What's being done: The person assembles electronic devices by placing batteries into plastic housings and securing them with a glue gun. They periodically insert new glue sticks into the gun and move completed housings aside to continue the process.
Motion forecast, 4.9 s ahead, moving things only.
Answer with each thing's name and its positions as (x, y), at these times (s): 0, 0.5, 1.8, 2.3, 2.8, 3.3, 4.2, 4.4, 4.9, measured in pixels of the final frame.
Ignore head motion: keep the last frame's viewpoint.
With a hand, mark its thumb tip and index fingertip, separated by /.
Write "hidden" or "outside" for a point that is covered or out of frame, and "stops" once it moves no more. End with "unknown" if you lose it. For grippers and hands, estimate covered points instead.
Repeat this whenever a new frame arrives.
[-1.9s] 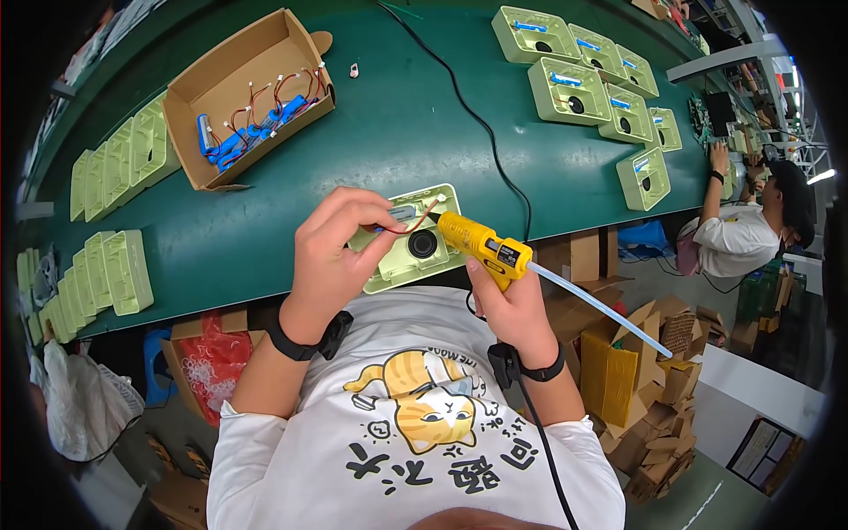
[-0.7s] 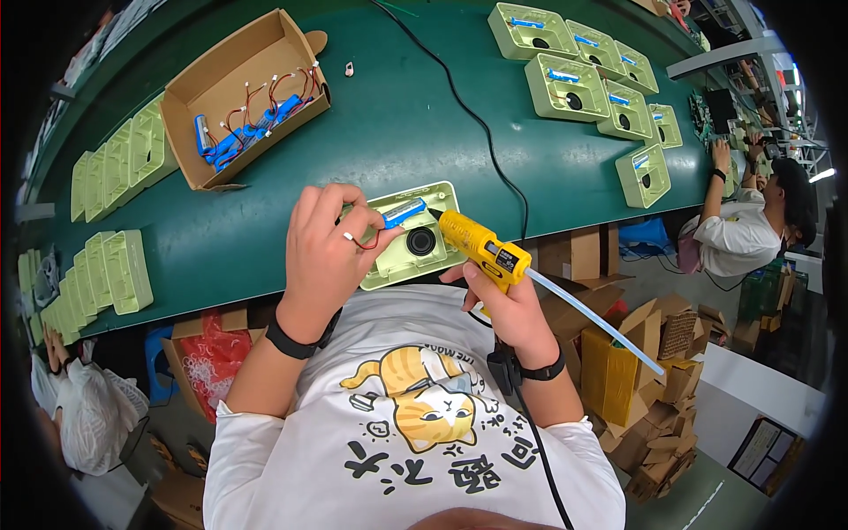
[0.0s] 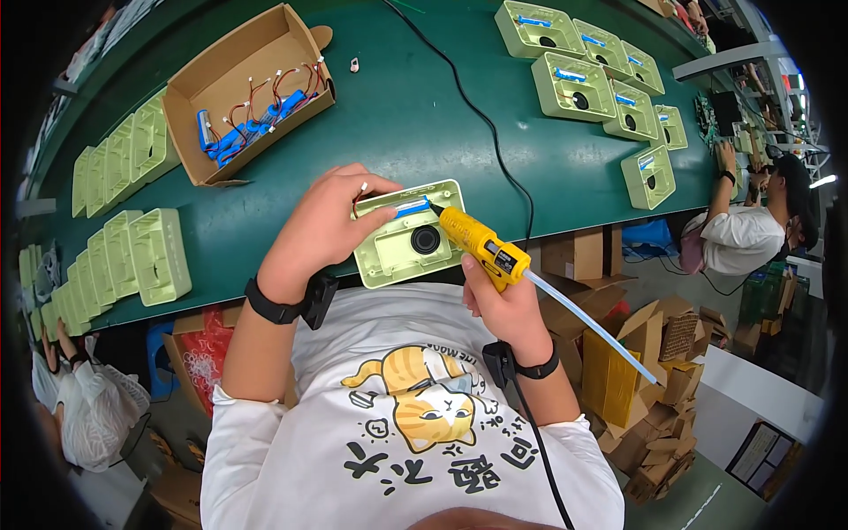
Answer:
yellow hot glue gun: (485, 246) (488, 252) (437, 247) (450, 249) (448, 249) (477, 249) (548, 210) (511, 171) (512, 162)
light green plastic housing: (411, 236) (413, 241) (423, 239) (423, 241) (422, 240) (409, 240) (607, 159) stops
light green plastic housing: (125, 254) (125, 254) (125, 254) (125, 254) (125, 254) (125, 254) (125, 254) (151, 225) (332, 263)
light green plastic housing: (160, 256) (160, 256) (160, 256) (160, 256) (160, 256) (160, 256) (160, 256) (211, 249) (341, 167)
blue battery with wire: (411, 208) (411, 215) (412, 211) (411, 215) (409, 214) (404, 218) (608, 147) stops
left hand: (390, 218)/(389, 196) (388, 223)/(391, 202) (369, 238)/(385, 194) (367, 237)/(385, 194) (368, 238)/(384, 196) (384, 277)/(370, 203) (195, 244)/(202, 223) (180, 258)/(187, 248) (336, 218)/(322, 214)
right hand: (461, 264)/(458, 252) (469, 266)/(464, 249) (421, 272)/(425, 262) (435, 276)/(440, 266) (432, 272)/(436, 258) (462, 268)/(453, 261) (550, 234)/(527, 238) (510, 189)/(491, 192) (507, 179)/(488, 179)

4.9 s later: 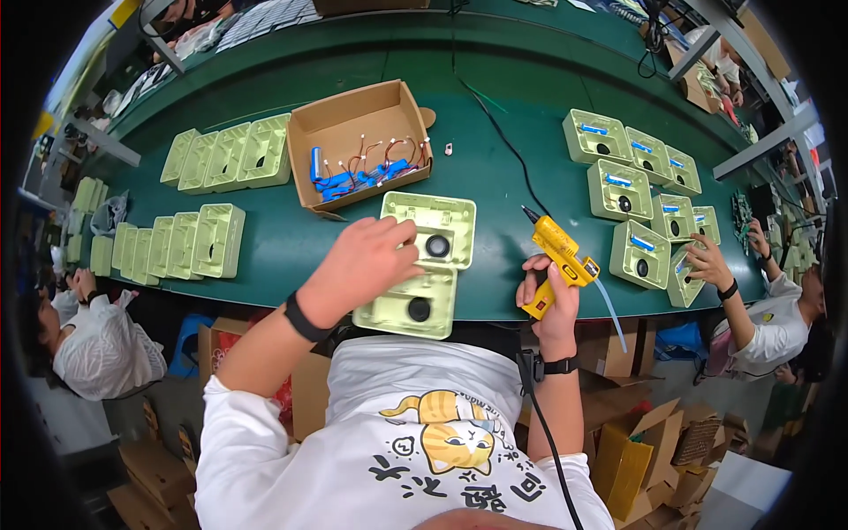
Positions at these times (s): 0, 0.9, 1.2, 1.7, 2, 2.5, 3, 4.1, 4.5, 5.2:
yellow hot glue gun: (560, 252) (538, 253) (536, 250) (533, 241) (526, 247) (512, 293) (461, 279) (486, 314) (502, 317) (507, 310)
light green plastic housing: (407, 299) (440, 294) stops
blue battery with wire: hidden hidden hidden (331, 234) (312, 234) (373, 274) (371, 288) (436, 282) (439, 281) (444, 273)
blue battery with wire: hidden hidden hidden hidden (333, 240) (353, 237) stops
left hand: (412, 270)/(402, 263) (331, 166)/(325, 154) (319, 141)/(316, 128) (330, 250)/(325, 230) (331, 250)/(323, 228) (390, 284)/(376, 271) (380, 294)/(362, 272) (434, 293)/(426, 285) (433, 291)/(424, 286) (437, 285)/(424, 281)
right hand: (554, 265)/(539, 264) (532, 262)/(514, 265) (528, 255)/(509, 258) (522, 250)/(508, 245) (518, 254)/(499, 258) (501, 309)/(487, 299) (451, 302)/(456, 310) (483, 334)/(492, 331) (491, 334)/(494, 330) (493, 325)/(490, 322)

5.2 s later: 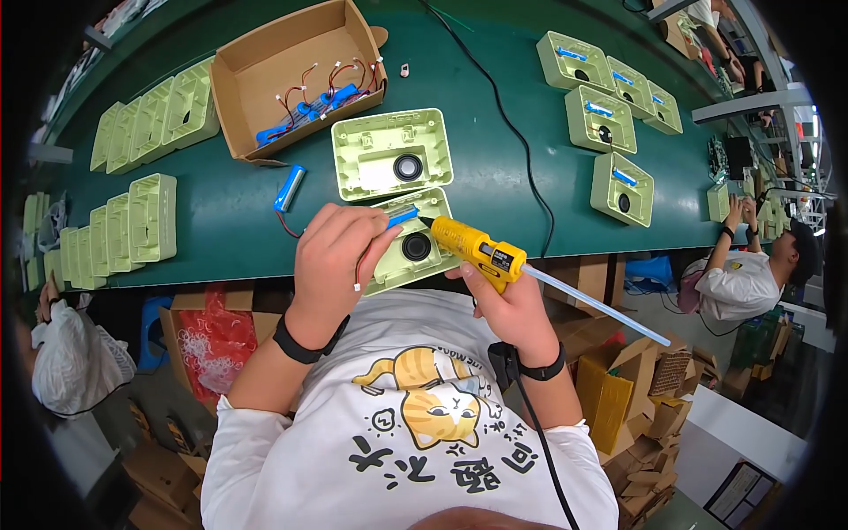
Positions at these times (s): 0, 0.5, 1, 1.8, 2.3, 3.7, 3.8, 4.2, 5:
yellow hot glue gun: (478, 252) (473, 257) (474, 252) (476, 258) (461, 283) (492, 273) (488, 273) (520, 270) (599, 300)
light green plastic housing: (408, 240) (408, 240) (404, 242) (398, 244) (420, 254) (421, 260) (419, 258) (417, 246) (616, 186)
blue battery with wire: (401, 217) (400, 219) (394, 217) (395, 222) (416, 225) (417, 232) (415, 230) (409, 220) (615, 173)
left hand: (394, 232)/(378, 230) (384, 245)/(373, 236) (371, 266)/(373, 230) (377, 294)/(383, 236) (394, 302)/(387, 256) (400, 307)/(392, 263) (398, 307)/(391, 263) (387, 290)/(375, 238) (494, 216)/(519, 174)
right hand: (464, 271)/(459, 266) (458, 277)/(456, 268) (455, 270)/(454, 258) (460, 278)/(460, 266) (449, 303)/(443, 291) (467, 296)/(460, 274) (467, 295)/(459, 272) (513, 294)/(486, 291) (597, 317)/(575, 316)

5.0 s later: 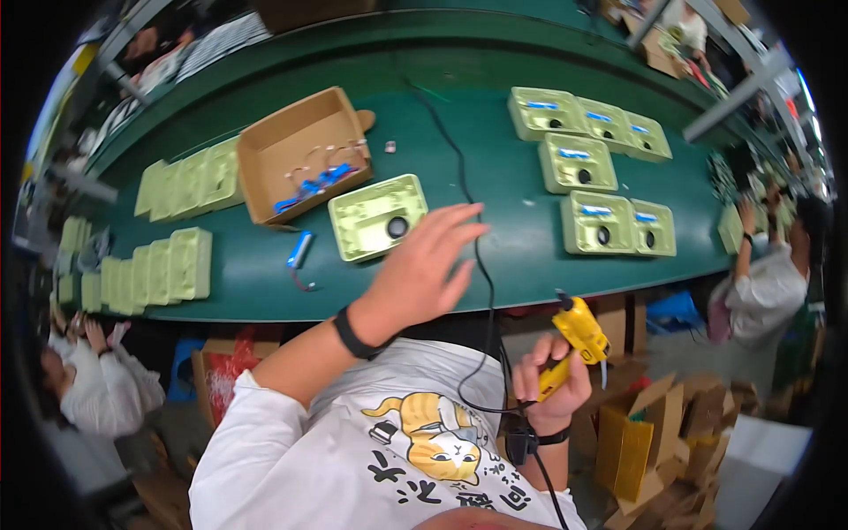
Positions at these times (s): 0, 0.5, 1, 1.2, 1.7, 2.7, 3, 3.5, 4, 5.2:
yellow hot glue gun: (579, 334) (520, 241) (483, 254) (490, 275) (420, 250) (462, 257) (455, 267) (461, 261) (462, 261) (464, 274)
blue battery with wire: (301, 249) (302, 245) (340, 268) (324, 284) (315, 284) (383, 249) (384, 251) stops
left hand: (466, 268)/(478, 226) (323, 273)/(311, 259) (344, 279)/(340, 271) (330, 294)/(322, 281) (305, 299)/(306, 283) (371, 269)/(369, 253) (374, 268)/(373, 254) (375, 267)/(373, 254) (379, 268)/(375, 256) (380, 264)/(388, 250)
right hand: (579, 352)/(555, 353) (511, 256)/(494, 255) (470, 270)/(459, 266) (479, 292)/(470, 285) (410, 273)/(418, 265) (443, 274)/(450, 271) (439, 280)/(446, 268) (443, 278)/(452, 267) (445, 276)/(454, 267) (445, 289)/(446, 284)

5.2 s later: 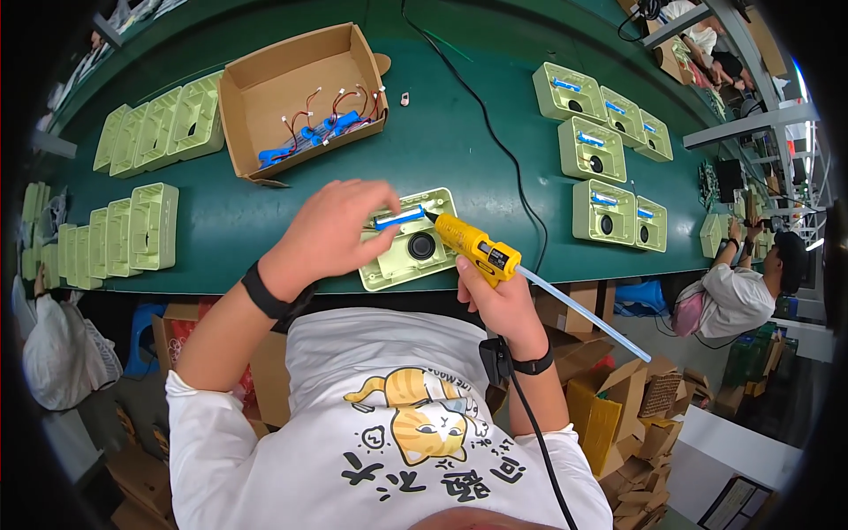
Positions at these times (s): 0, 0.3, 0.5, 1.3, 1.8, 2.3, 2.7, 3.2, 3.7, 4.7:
yellow hot glue gun: (476, 248) (477, 251) (479, 254) (492, 263) (475, 288) (468, 294) (476, 296) (480, 292) (489, 285) (464, 291)
light green plastic housing: (408, 241) (406, 239) (406, 238) (408, 240) (411, 255) (425, 266) (426, 268) (428, 268) (427, 267) (420, 269)
blue battery with wire: (400, 217) (410, 211) (411, 211) (403, 217) (405, 227) (425, 240) (427, 241) (431, 244) (425, 244) (417, 239)
left hand: (388, 228)/(398, 212) (406, 215)/(412, 195) (409, 216)/(414, 196) (379, 273)/(351, 196) (371, 299)/(356, 215) (385, 311)/(388, 236) (389, 312)/(392, 239) (387, 313)/(395, 246) (387, 315)/(389, 241) (385, 319)/(373, 237)
right hand: (456, 262)/(453, 255) (456, 262)/(456, 255) (461, 264)/(455, 253) (472, 281)/(466, 267) (456, 303)/(454, 289) (446, 312)/(443, 303) (449, 316)/(448, 300) (454, 314)/(452, 289) (462, 307)/(458, 290) (441, 306)/(446, 296)

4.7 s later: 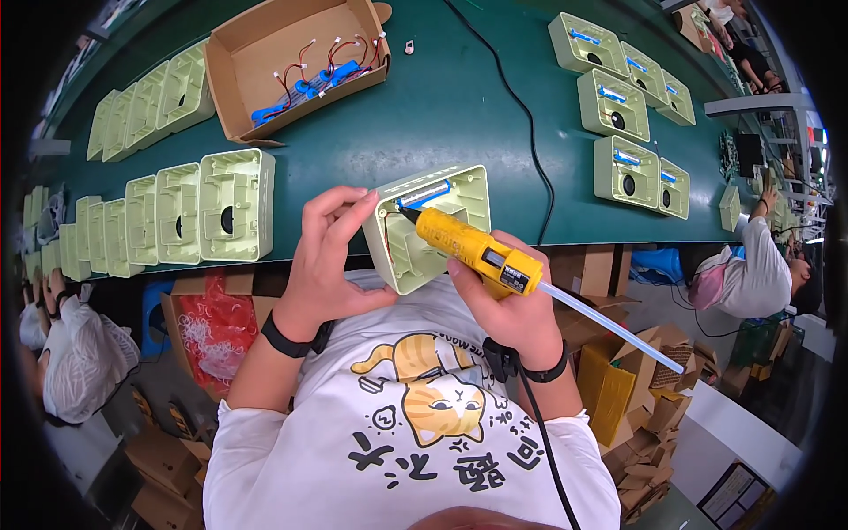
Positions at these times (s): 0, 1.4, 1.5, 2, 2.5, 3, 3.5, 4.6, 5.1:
yellow hot glue gun: (478, 252) (548, 295) (575, 291) (568, 246) (556, 167) (565, 170) (565, 171) (449, 176) (514, 191)
light green plastic housing: (428, 228) (555, 100) (573, 99) (654, 128) stops
light green plastic housing: (237, 205) (237, 205) (237, 205) (237, 205) (240, 204) (369, 151) (407, 117) stops
light green plastic housing: (179, 213) (179, 213) (179, 213) (179, 213) (174, 205) (361, 249) (424, 204) stops
blue battery with wire: (424, 195) (546, 85) (567, 84) (655, 119) stops
blue battery with wire: hidden hidden hidden hidden hidden hidden (280, 109) (201, 149) (252, 145)
blue battery with wire: hidden hidden hidden hidden hidden hidden hidden (240, 151) (273, 176)
left hand: (393, 282)/(375, 194) (505, 125)/(504, 52) (525, 114)/(535, 51) (394, 165)/(419, 123) (197, 215)/(204, 193) (345, 206)/(345, 194) (304, 101)/(281, 89) (249, 108)/(231, 137) (267, 138)/(261, 140)
right hand: (453, 268)/(458, 257) (535, 316)/(507, 300) (560, 314)/(536, 305) (563, 263)/(540, 263) (547, 179)/(533, 178) (554, 180)/(539, 176) (551, 183)/(539, 177) (441, 200)/(457, 201) (490, 212)/(491, 201)

